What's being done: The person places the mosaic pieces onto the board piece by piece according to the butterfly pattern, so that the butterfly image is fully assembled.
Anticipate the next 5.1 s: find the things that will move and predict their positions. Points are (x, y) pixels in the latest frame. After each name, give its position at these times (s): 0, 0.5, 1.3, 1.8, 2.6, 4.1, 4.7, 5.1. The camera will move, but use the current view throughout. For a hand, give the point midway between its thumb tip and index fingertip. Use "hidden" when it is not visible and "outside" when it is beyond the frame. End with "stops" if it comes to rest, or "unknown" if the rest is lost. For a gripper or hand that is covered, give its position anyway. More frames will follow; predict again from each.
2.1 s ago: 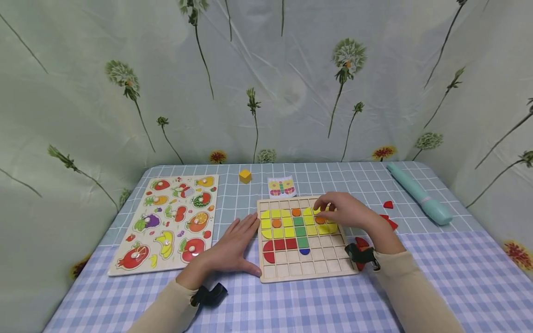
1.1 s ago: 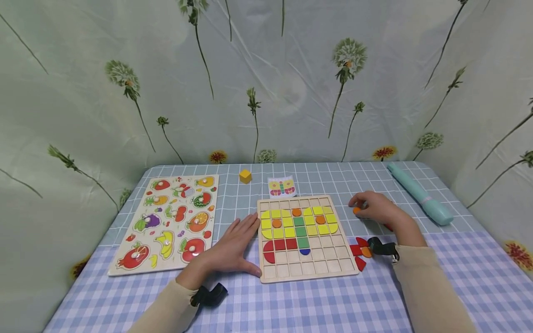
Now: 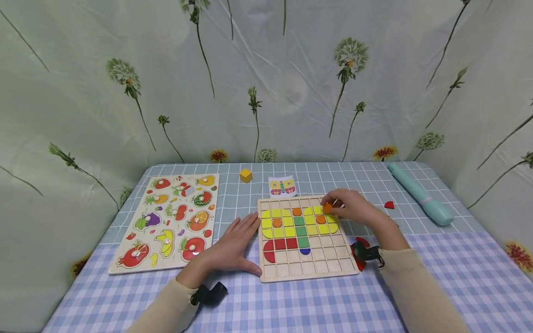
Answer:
orange round mosaic piece: (327, 208) (307, 220) (285, 251) (281, 257) stops
red quarter-circle mosaic piece: (384, 218) (384, 218) (384, 218) (384, 218) (384, 218) (384, 219) (368, 214) (351, 215)
red square mosaic piece: (392, 226) (392, 226) (392, 226) (392, 226) (392, 226) (392, 226) (377, 225) (377, 224)
right hand: (324, 210) (304, 223) (281, 255) (278, 257) (317, 223) (380, 221) (365, 219) (349, 216)

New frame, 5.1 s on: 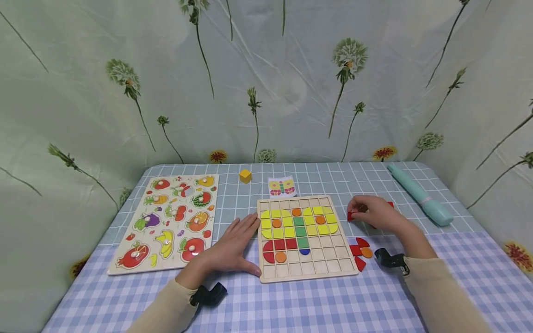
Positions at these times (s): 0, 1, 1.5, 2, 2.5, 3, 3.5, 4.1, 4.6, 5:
red quarter-circle mosaic piece: (351, 216) (307, 241) (301, 253) (298, 253) (295, 254) stops
right hand: (348, 216) (306, 241) (296, 251) (293, 251) (291, 258) (289, 259) (300, 238) (349, 206) (366, 220) (368, 223)

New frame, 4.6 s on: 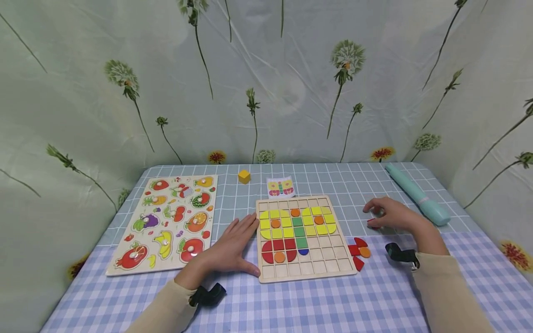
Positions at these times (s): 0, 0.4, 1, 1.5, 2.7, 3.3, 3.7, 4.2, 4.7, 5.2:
red square mosaic piece: (373, 223) (372, 217) (354, 218) (331, 222) (313, 242) stops
red square mosaic piece: (354, 250) (354, 250) (354, 250) (354, 250) (354, 250) (354, 250) (354, 250) (352, 241) (349, 239) (338, 229)
right hand: (364, 221) (366, 223) (347, 217) (326, 221) (312, 235) (336, 231) (348, 245) (349, 246) (348, 240) (336, 229)

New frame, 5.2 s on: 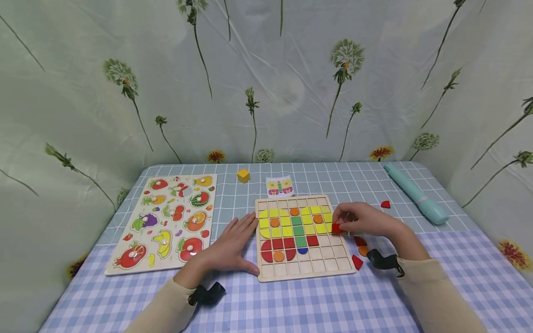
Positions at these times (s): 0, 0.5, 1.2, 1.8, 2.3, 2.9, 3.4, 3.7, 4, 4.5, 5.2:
red square mosaic piece: (337, 228) (324, 237) stops
red quarter-circle mosaic piece: (360, 241) (360, 241) (360, 241) (360, 241) (357, 239) (352, 233) (338, 232) (336, 235) stops
right hand: (335, 228) (322, 235) (326, 236) (348, 237) (354, 242) (350, 235) (335, 232) (331, 234) (330, 237) (330, 239) (352, 244)

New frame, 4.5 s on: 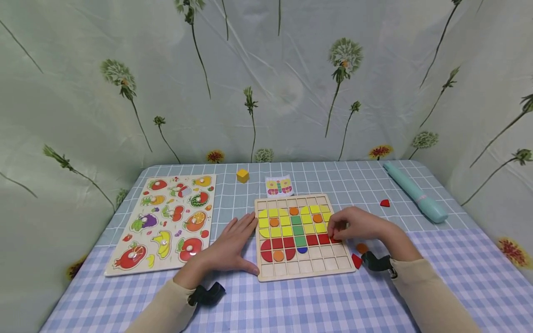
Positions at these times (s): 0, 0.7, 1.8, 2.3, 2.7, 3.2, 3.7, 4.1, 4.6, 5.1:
orange round mosaic piece: (362, 248) (363, 248) (350, 234) (335, 239) (328, 246) (328, 250) stops
red quarter-circle mosaic piece: (356, 261) (356, 261) (356, 261) (356, 261) (356, 261) (356, 261) (356, 261) (356, 260) (356, 250) (348, 240)
right hand: (330, 239) (351, 243) (345, 237) (331, 239) (324, 245) (324, 249) (343, 252) (353, 260) (352, 254) (345, 242)

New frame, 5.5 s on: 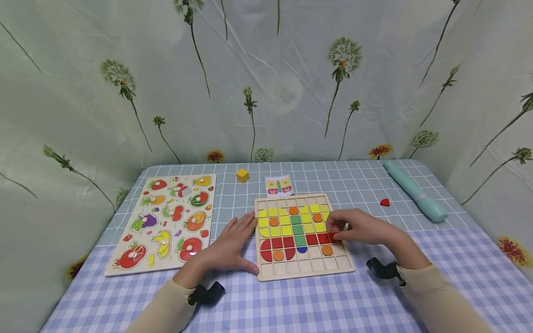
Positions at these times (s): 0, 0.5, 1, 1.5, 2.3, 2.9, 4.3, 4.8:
red quarter-circle mosaic piece: (334, 237) (315, 245) (314, 250) stops
red quarter-circle mosaic piece: (385, 203) (385, 203) (385, 203) (385, 203) (384, 203) (384, 203) (342, 228) (340, 246)
right hand: (329, 237) (311, 246) (308, 251) (314, 248) (353, 204) (377, 204) (341, 231) (338, 248)

